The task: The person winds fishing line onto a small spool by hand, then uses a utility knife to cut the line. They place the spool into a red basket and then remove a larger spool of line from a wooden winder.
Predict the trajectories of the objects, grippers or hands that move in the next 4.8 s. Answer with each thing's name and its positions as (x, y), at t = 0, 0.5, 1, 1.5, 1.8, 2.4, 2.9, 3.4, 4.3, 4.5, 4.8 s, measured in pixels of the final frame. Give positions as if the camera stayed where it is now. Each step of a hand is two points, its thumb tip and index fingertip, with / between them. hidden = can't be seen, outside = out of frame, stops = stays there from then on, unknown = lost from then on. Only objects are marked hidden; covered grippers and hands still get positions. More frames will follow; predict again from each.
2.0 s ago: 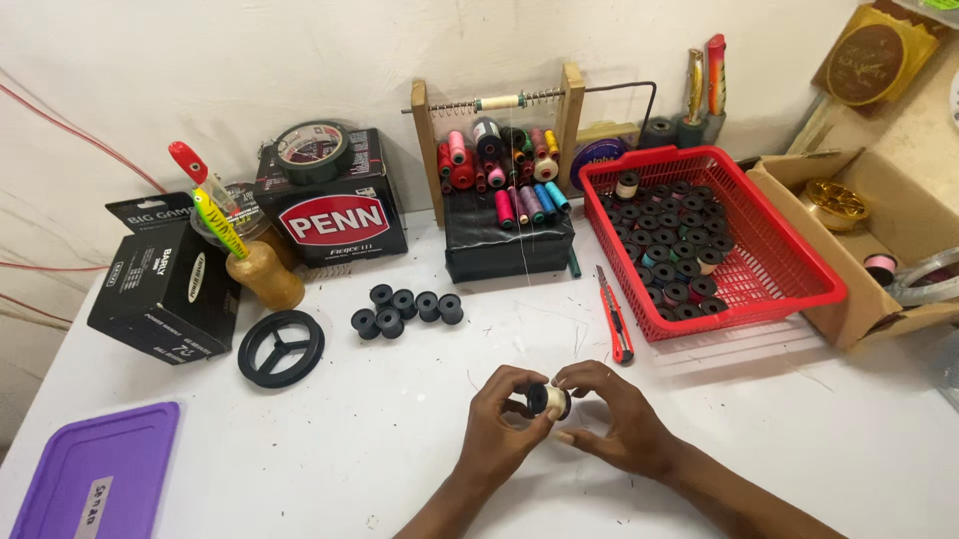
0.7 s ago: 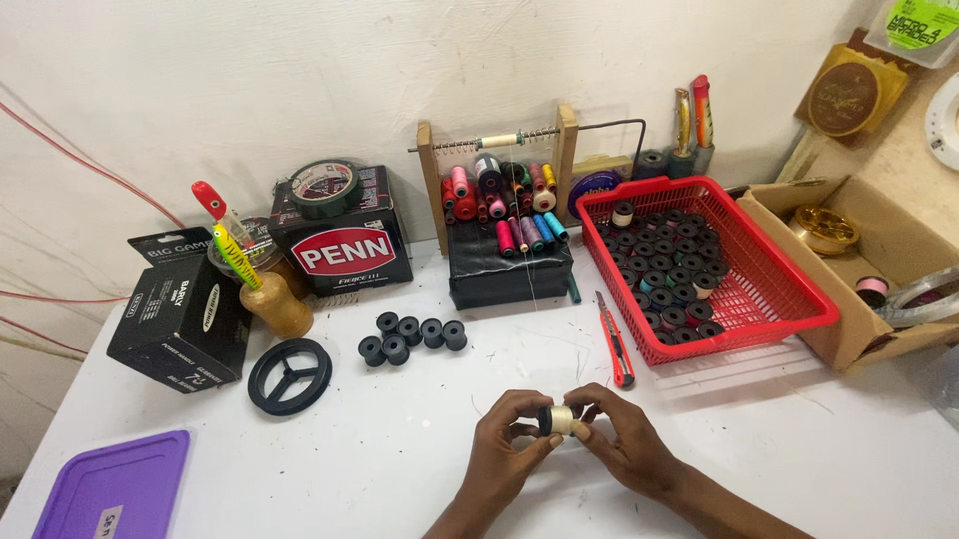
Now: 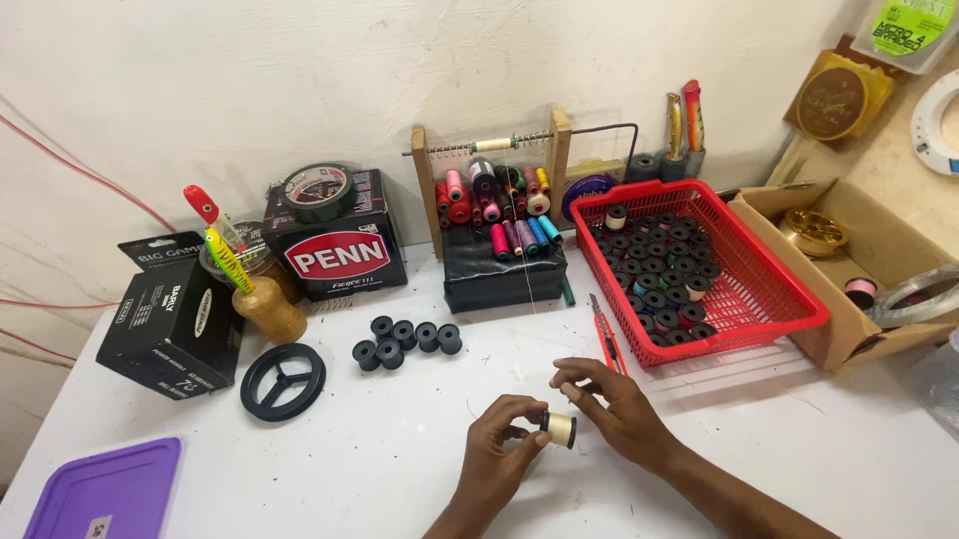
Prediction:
left hand: (550, 432)/(548, 409) (555, 442)/(552, 416) (554, 445)/(545, 413) (568, 457)/(559, 428) (561, 449)/(553, 424) (555, 444)/(547, 419) (566, 453)/(561, 438) (552, 440)/(545, 427) (542, 433)/(533, 420) stops
right hand: (568, 389)/(555, 367) (540, 390)/(532, 385) (544, 390)/(537, 387) (565, 380)/(558, 376) (570, 384)/(564, 376) (570, 392)/(564, 385) (556, 390)/(553, 387) (549, 417)/(540, 408) (561, 404)/(558, 407) (550, 387)/(552, 389) (545, 397)/(539, 410)

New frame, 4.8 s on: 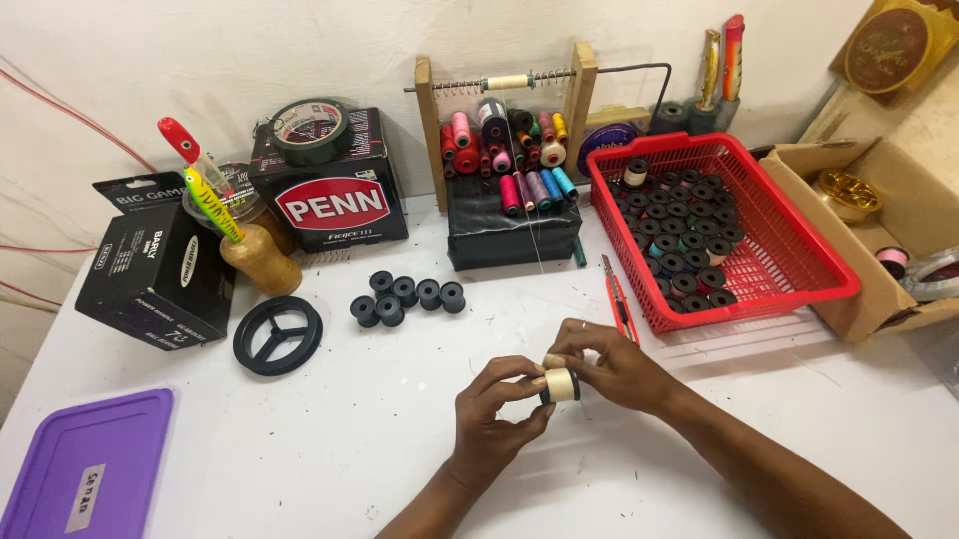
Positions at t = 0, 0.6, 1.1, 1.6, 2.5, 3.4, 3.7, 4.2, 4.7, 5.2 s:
small black spool with cream line: (559, 385) (552, 371) (577, 397) (552, 366) (574, 391) (569, 386) (567, 383) (553, 370) (569, 386) (549, 367)
left hand: (552, 400)/(540, 384) (544, 387)/(536, 366) (571, 416)/(555, 386) (547, 388)/(532, 363) (565, 407)/(558, 377) (561, 404)/(552, 378) (559, 401)/(547, 373) (547, 390)/(533, 367) (562, 404)/(551, 379) (543, 385)/(529, 365)
right hand: (552, 360)/(545, 373) (566, 397)/(568, 405) (557, 345)/(553, 351) (554, 406)/(544, 401) (558, 345)/(557, 341) (567, 358)/(567, 355) (548, 344)/(548, 352) (560, 404)/(572, 417) (552, 335)/(557, 332) (544, 405)/(533, 402)

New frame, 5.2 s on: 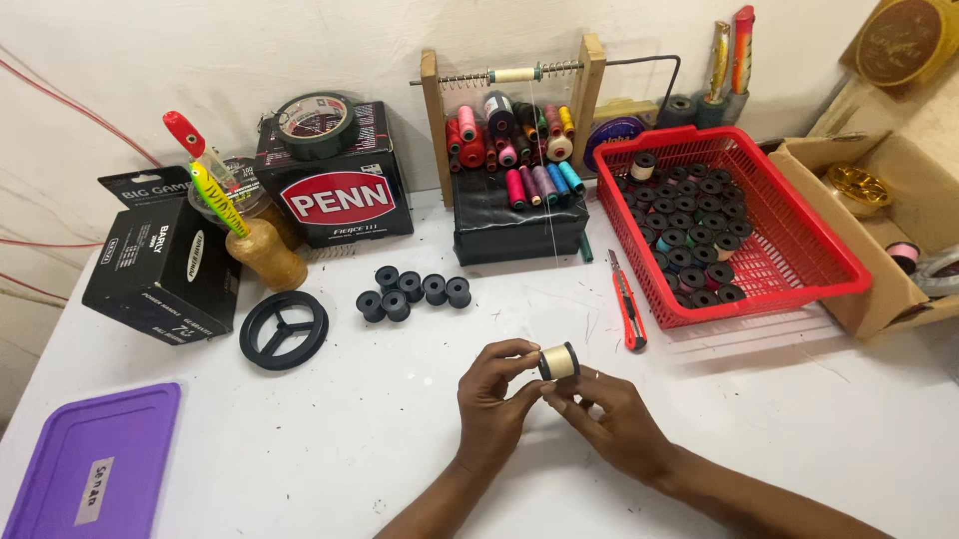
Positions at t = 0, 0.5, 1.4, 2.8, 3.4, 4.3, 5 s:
small black spool with cream line: (557, 362) (568, 378) (579, 392) (578, 391) (577, 385) stops
left hand: (551, 381)/(537, 361) (568, 396)/(558, 372) (583, 417)/(549, 354) (576, 409)/(561, 377) (571, 405)/(561, 376) (572, 402)/(563, 372) (570, 394)/(559, 368)
right hand: (551, 401)/(541, 398) (572, 371)/(577, 373) (590, 406)/(583, 382) (595, 397)/(585, 374) (588, 397)/(582, 368) stops

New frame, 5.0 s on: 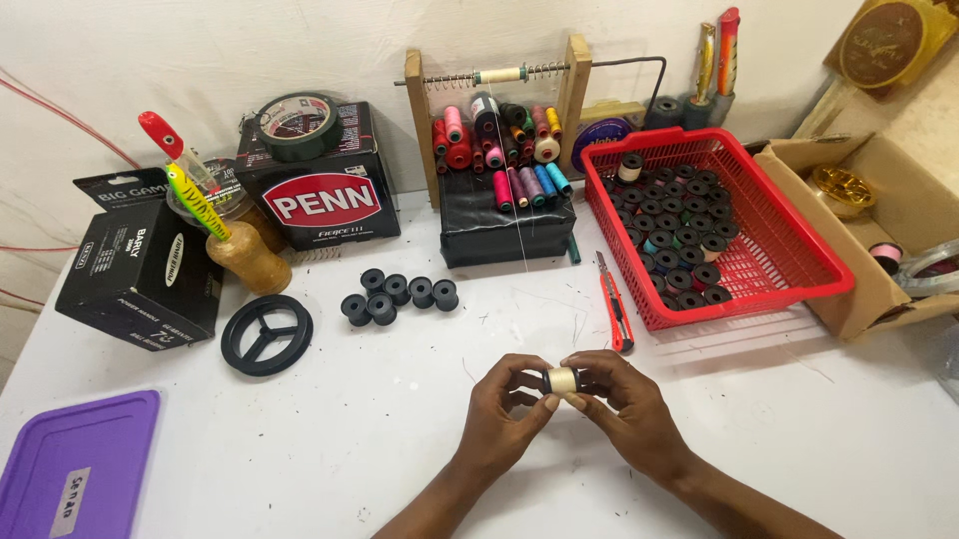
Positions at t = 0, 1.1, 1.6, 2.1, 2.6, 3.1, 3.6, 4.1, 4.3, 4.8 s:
small black spool with cream line: (562, 380) (537, 367) (540, 372) (536, 369) (539, 368) (541, 372) (540, 371) stops
left hand: (557, 397)/(547, 370) (539, 382)/(527, 359) (539, 384)/(533, 360) (539, 383)/(530, 357) (539, 381)/(532, 359) (543, 387)/(534, 360) (541, 387)/(534, 359) (533, 378)/(529, 354) stops
right hand: (573, 397)/(567, 369) (548, 379)/(545, 351) (553, 381)/(546, 351) (548, 384)/(543, 352) (551, 380)/(546, 351) (558, 376)/(552, 347) stops

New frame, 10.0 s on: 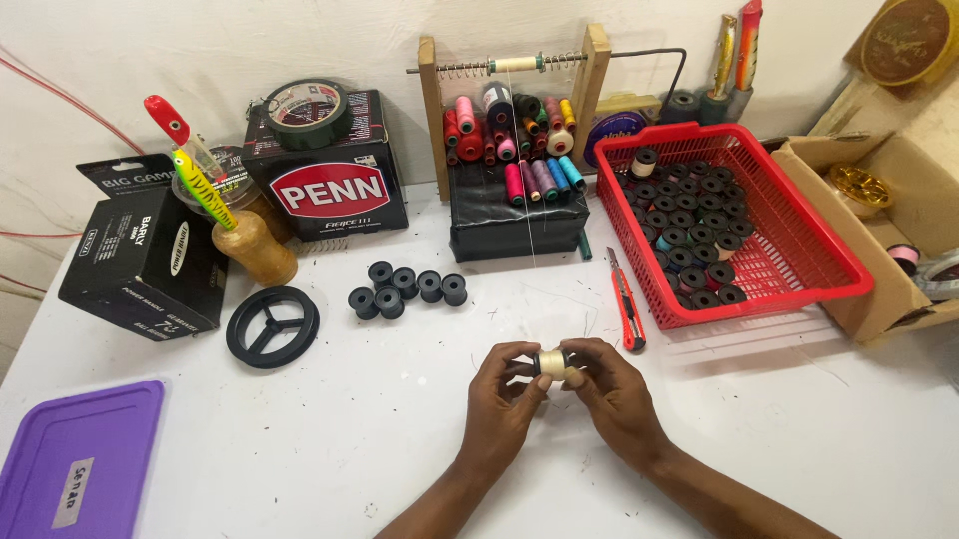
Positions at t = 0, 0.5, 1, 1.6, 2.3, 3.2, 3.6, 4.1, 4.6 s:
left hand: (550, 375)/(541, 352) (549, 376)/(540, 353) (550, 380)/(540, 353) (553, 395)/(545, 364) (566, 402)/(544, 355) (549, 375)/(546, 346) (559, 382)/(536, 341) (562, 384)/(536, 338) (554, 381)/(545, 351)
right hand: (571, 373)/(563, 346) (540, 324)/(537, 333) (533, 325)/(530, 335) (555, 340)/(547, 357) stops

